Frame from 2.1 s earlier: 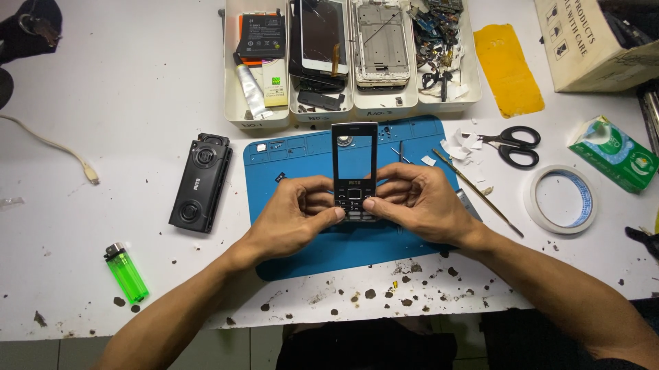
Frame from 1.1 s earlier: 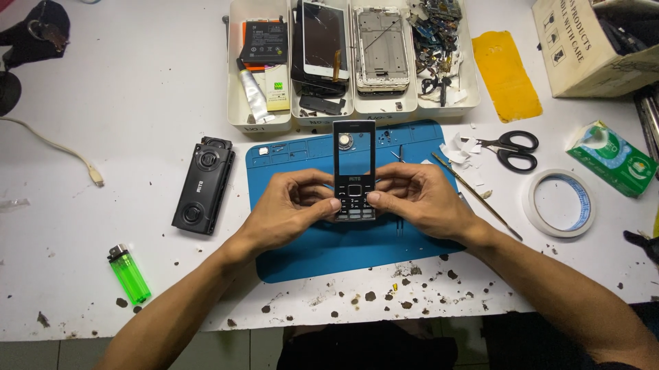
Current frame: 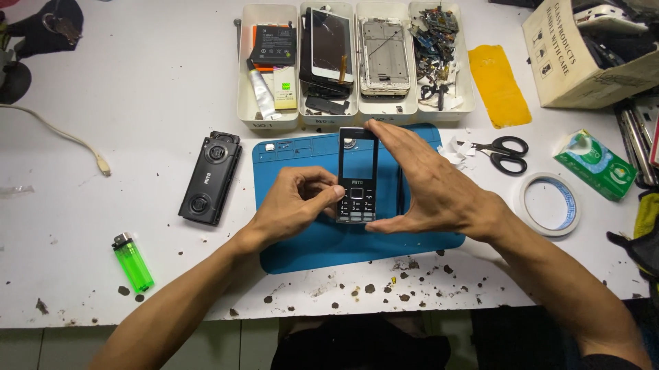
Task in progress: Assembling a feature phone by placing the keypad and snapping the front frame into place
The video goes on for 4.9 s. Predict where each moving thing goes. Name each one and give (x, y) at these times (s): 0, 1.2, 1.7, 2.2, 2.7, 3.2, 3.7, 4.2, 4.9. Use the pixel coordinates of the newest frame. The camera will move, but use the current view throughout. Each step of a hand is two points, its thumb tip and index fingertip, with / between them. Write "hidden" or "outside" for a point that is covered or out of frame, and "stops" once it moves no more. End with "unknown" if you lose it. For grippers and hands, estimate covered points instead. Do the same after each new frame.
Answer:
black phone front frame with keypad: (357, 176) (350, 197) stops
small black keypad key: hidden (287, 178) (287, 178) (285, 178) (317, 185) (346, 203) (347, 208) (357, 223) (355, 224)
left hand: (345, 190)/(341, 198) (276, 163)/(288, 156) (287, 184)/(290, 179) (287, 185)/(290, 177) (312, 184)/(325, 183) (333, 201)/(349, 199) (341, 208)/(350, 187) (331, 238)/(340, 219) (339, 235)/(344, 220)
right hand: (369, 231)/(369, 125) (369, 247)/(353, 150) (366, 244)/(353, 150) (366, 253)/(353, 150) (360, 193)/(346, 183) (355, 205)/(347, 199) (357, 210)/(347, 209) (365, 221)/(358, 217) (364, 225)/(358, 224)

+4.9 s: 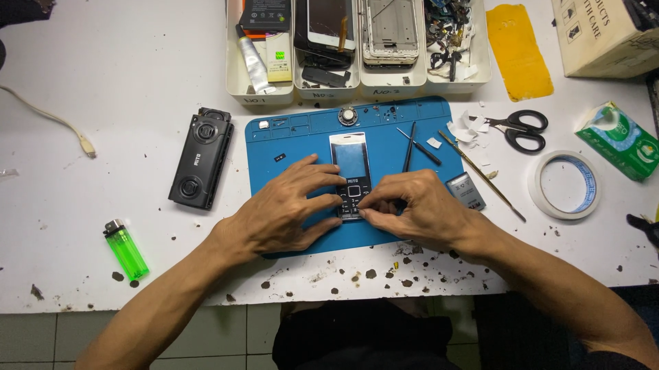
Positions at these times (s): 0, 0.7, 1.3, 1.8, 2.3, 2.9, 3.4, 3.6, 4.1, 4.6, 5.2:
black phone front frame with keypad: (351, 177) (351, 177) (351, 177) (351, 177) (351, 177) (350, 178) (352, 139) (352, 139) (351, 146) (349, 141) (353, 145)
left hand: (339, 220)/(344, 204) (334, 220)/(354, 213) (335, 220)/(352, 212) (333, 217)/(347, 212) (339, 220)/(349, 211) (314, 167)/(309, 173) (344, 181)/(349, 148) (341, 184)/(350, 141) (338, 188)/(348, 143) (337, 182)/(344, 134) (342, 185)/(349, 141)
right hand: (366, 209)/(359, 208) (365, 206)/(359, 205) (371, 218)/(366, 216) (366, 212)/(358, 212) (366, 224)/(356, 211) (366, 227)/(344, 120) (368, 209)/(384, 81) (365, 191)/(359, 123) (356, 188)/(352, 154) (357, 185)/(352, 153) (353, 192)/(351, 159)

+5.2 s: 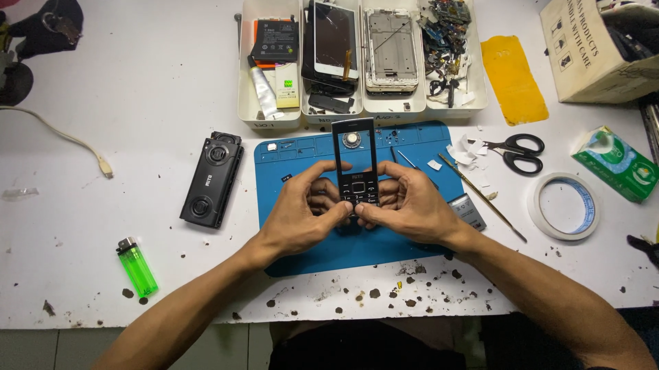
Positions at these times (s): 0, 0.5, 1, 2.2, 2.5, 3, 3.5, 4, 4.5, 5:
left hand: (345, 207)/(352, 165) (346, 209)/(353, 165) (345, 204)/(351, 175) (347, 201)/(356, 187) (346, 199)/(356, 184) (348, 204)/(357, 186) (350, 212)/(354, 190) (347, 204)/(352, 180) (342, 197)/(351, 177) (345, 200)/(357, 191)
right hand: (356, 213)/(354, 182) (358, 209)/(353, 182) (355, 205)/(351, 194) (353, 201)/(352, 204) (356, 200)/(352, 206) (359, 210)/(360, 204) (355, 213)/(360, 206) (364, 191)/(359, 206) (365, 191)/(353, 202) (371, 239)/(385, 117)

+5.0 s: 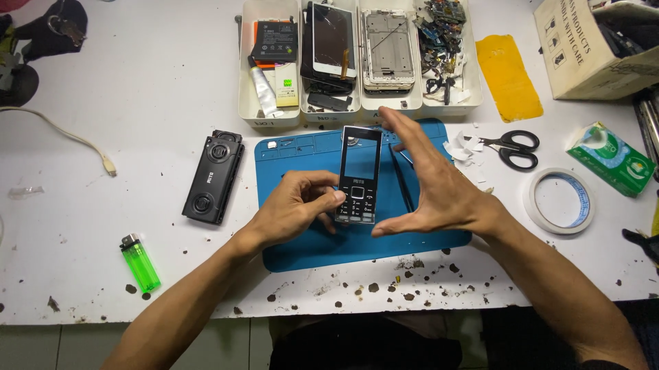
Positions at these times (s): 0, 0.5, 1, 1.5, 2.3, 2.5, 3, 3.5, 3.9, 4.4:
black phone front frame with keypad: (358, 175) (361, 184) (352, 204) (348, 201) (346, 198) (347, 199) (347, 199) (347, 199) (347, 199) (350, 193)
small black keypad key: hidden hidden (293, 203) (293, 203) (294, 202) (294, 203) (322, 185) (350, 189) (359, 188) (372, 207)
left hand: (343, 195)/(356, 186) (335, 186)/(349, 192) (267, 122)/(272, 141) (275, 150)/(283, 144) (286, 205)/(292, 202) (287, 205)/(291, 202) (317, 186)/(319, 186) (345, 189)/(347, 189) (353, 220)/(355, 191) (342, 236)/(349, 198)
right hand: (369, 231)/(381, 112) (370, 239)/(366, 134) (366, 250)/(349, 159) (363, 248)/(347, 159) (360, 248)/(346, 155) (364, 240)/(356, 142) (359, 198)/(349, 181) (354, 195)/(348, 187) (365, 188)/(362, 185) (379, 202)/(370, 202)

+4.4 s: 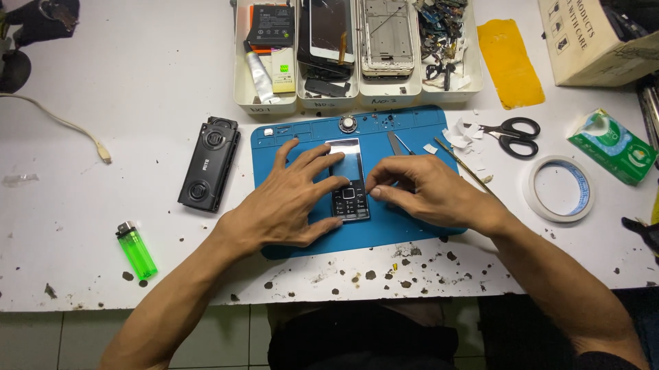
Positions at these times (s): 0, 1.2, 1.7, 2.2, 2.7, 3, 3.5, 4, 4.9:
black phone front frame with keypad: (347, 180) (347, 178) (347, 178) (347, 177) (347, 178) (347, 178) (347, 178) (351, 174) (343, 152)
small black keypad key: (369, 192) (361, 207) (360, 207) hidden hidden hidden hidden hidden hidden
left hand: (339, 223)/(346, 185) (342, 220)/(344, 200) (342, 221)/(355, 211) (342, 221)/(354, 209) (343, 221)/(353, 208) (344, 222)/(349, 207) (336, 197)/(339, 180) (329, 165)/(323, 142) (330, 192)/(344, 147)
right hand: (376, 188)/(366, 188) (363, 209)/(369, 187) (360, 209)/(370, 181) (374, 202)/(369, 199) (369, 220)/(372, 216) (372, 220)/(371, 213) (365, 226)/(358, 145) (367, 222)/(366, 118) (358, 192)/(342, 165)

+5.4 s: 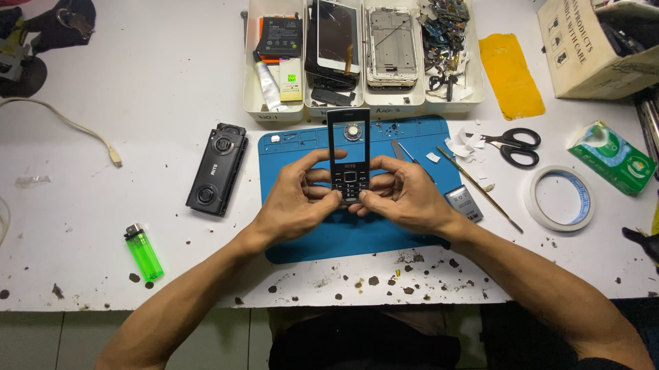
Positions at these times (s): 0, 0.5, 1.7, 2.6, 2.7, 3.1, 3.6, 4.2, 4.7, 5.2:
left hand: (332, 198)/(348, 155) (332, 197)/(348, 154) (340, 197)/(350, 155) (340, 185)/(351, 154) (339, 183)/(351, 154) (335, 196)/(348, 151) (343, 200)/(352, 156) (336, 192)/(349, 151) (326, 196)/(345, 149) (330, 194)/(346, 153)

